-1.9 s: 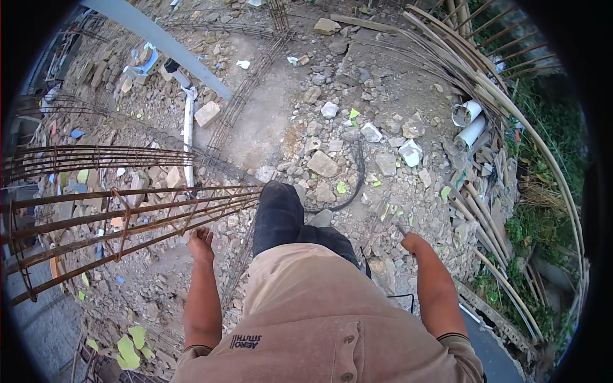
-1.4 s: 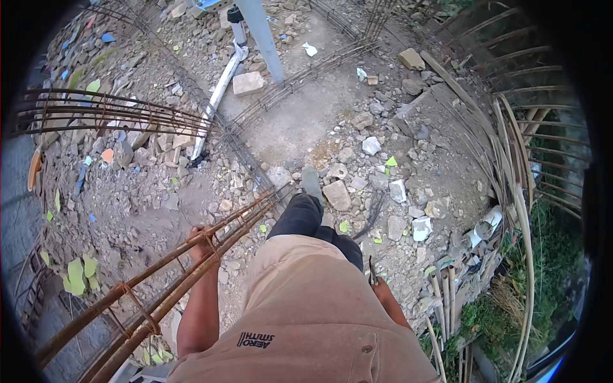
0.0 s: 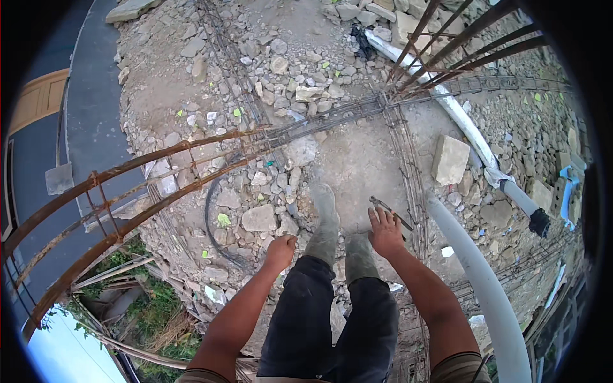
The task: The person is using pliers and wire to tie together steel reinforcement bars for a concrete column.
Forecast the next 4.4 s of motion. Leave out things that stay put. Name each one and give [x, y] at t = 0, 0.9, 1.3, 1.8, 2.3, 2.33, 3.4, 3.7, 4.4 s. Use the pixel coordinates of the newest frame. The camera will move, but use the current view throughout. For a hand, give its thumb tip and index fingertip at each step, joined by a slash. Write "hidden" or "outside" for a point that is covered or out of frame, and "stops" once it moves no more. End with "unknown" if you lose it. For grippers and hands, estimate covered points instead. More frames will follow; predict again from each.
pliers with black and orange handles: [391, 213] [366, 191] [356, 183] [356, 183] [356, 183] [356, 183] hidden hidden hidden
left hand: [292, 240]/[294, 238] [273, 170]/[273, 168] [271, 161]/[272, 159] [269, 162]/[267, 158] [272, 157]/[274, 158] [274, 157]/[275, 158] [277, 154]/[277, 157] [276, 158]/[276, 159] [279, 159]/[277, 163]
right hand: [372, 233]/[372, 213] [290, 154]/[289, 148] [290, 156]/[289, 149] [289, 155]/[287, 149] [289, 152]/[286, 148] [289, 153]/[287, 148] [294, 149]/[294, 144] stops

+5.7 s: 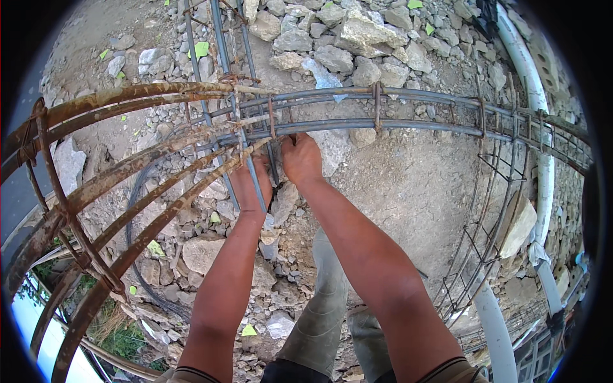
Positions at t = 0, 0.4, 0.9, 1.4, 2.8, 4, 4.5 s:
pliers with black and orange handles: hidden hidden hidden hidden [344, 197] [295, 156] [292, 175]
left hand: [257, 154]/[258, 159] [257, 149]/[257, 149] [264, 150]/[264, 154] [260, 143]/[264, 145] [265, 143]/[268, 145] [267, 170]/[261, 170] [305, 150]/[311, 164]
right hand: [286, 136]/[287, 139] [276, 146]/[278, 150] [279, 150]/[279, 142] [284, 153]/[278, 140] [353, 220]/[352, 190] [323, 187]/[320, 151] [318, 209]/[313, 217]

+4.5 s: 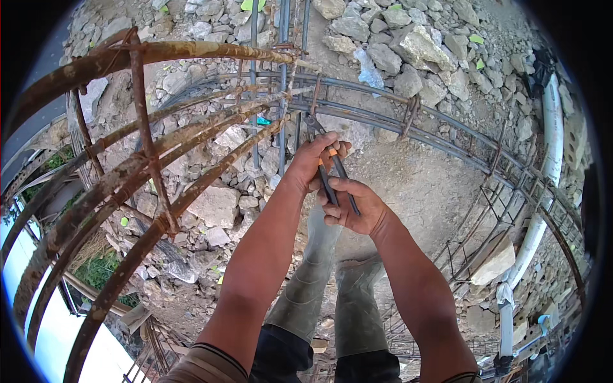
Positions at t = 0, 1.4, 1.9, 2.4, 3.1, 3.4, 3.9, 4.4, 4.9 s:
pliers with black and orange handles: [329, 161] [334, 148] [331, 146] [330, 156] [325, 155] [322, 159] [332, 171] [333, 182] [396, 259]
bundle of dark tie wire: [158, 241] [158, 241] [158, 241] [158, 241] [158, 241] [158, 241] [158, 241] [158, 241] [140, 219]
left hand: [332, 133]/[333, 147] [340, 129]/[340, 138] [341, 134]/[330, 142] [328, 128]/[322, 140] [334, 132]/[329, 140] [330, 138]/[327, 148] [308, 193]/[311, 190] [158, 175]/[144, 165] [148, 181]/[131, 170]
right hand: [330, 189]/[322, 194] [330, 186]/[336, 183] [334, 182]/[340, 177] [326, 178]/[329, 184] [317, 182]/[321, 183] [322, 195]/[329, 185] [333, 206]/[328, 191] [335, 207]/[346, 187] [385, 281]/[401, 264]

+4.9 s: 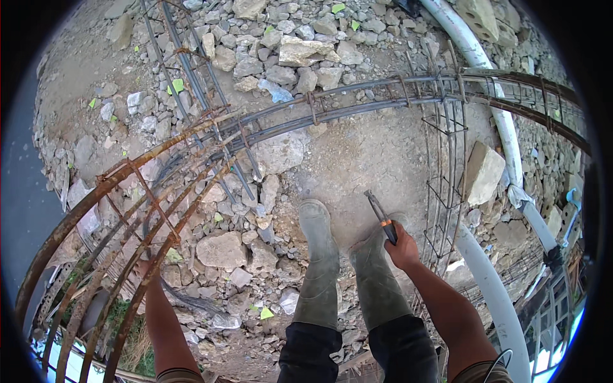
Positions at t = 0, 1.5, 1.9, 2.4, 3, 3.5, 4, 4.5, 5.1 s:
pliers with black and orange handles: [382, 218] [415, 194] stops
bundle of dark tie wire: [158, 278] outside outside [371, 354] [324, 292] [310, 228] [373, 224] stops
left hand: [156, 257]/[138, 255] outside outside outside outside outside unknown
right hand: [388, 243]/[394, 221] outside outside outside unknown

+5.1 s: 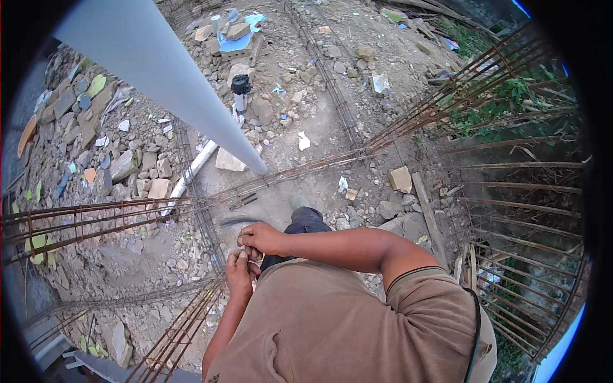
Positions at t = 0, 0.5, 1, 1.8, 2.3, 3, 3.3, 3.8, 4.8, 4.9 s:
single strand of tie wire: [239, 249] [267, 244] [243, 254] [293, 223] [305, 195] [350, 213] [369, 213] [341, 199] [367, 206] [364, 209]
left hand: [244, 252]/[248, 256] [261, 255]/[265, 254] [229, 247]/[239, 246] [286, 223]/[284, 225] [269, 237]/[277, 233] [259, 236]/[255, 233] [268, 230]/[261, 228] [245, 168]/[250, 174] [360, 205]/[357, 203] [359, 216]/[355, 214]
right hand: [240, 241]/[242, 248] [267, 232]/[269, 227] [254, 251]/[253, 246] [306, 225]/[302, 213] [313, 155]/[322, 153] [416, 200]/[416, 199] [421, 234]/[418, 230] [412, 225]/[409, 224] [380, 203]/[377, 204] [374, 210]/[371, 211]

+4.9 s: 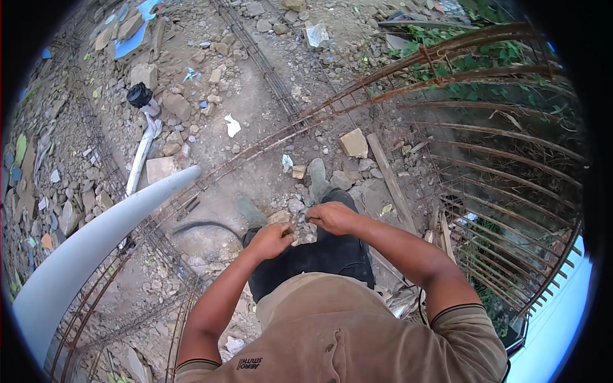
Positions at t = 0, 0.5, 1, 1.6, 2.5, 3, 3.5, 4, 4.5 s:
single strand of tie wire: [300, 224] [306, 191] [287, 152] [309, 139] [311, 135] [305, 135] [304, 133] [310, 131] [313, 130]
left hand: [295, 236]/[291, 230] [291, 202]/[288, 204] [259, 204]/[258, 208] [300, 147]/[297, 143] [307, 146]/[305, 145] [303, 142]/[300, 141] [304, 135]/[303, 137] [309, 135]/[309, 135] [310, 131]/[311, 132]
right hand: [312, 225]/[308, 223] [320, 185]/[317, 190] [312, 119]/[309, 126] [322, 130]/[320, 132] [320, 126]/[319, 123] [312, 124]/[311, 124] [308, 125]/[305, 123] [312, 121]/[310, 121] [316, 136]/[314, 129]

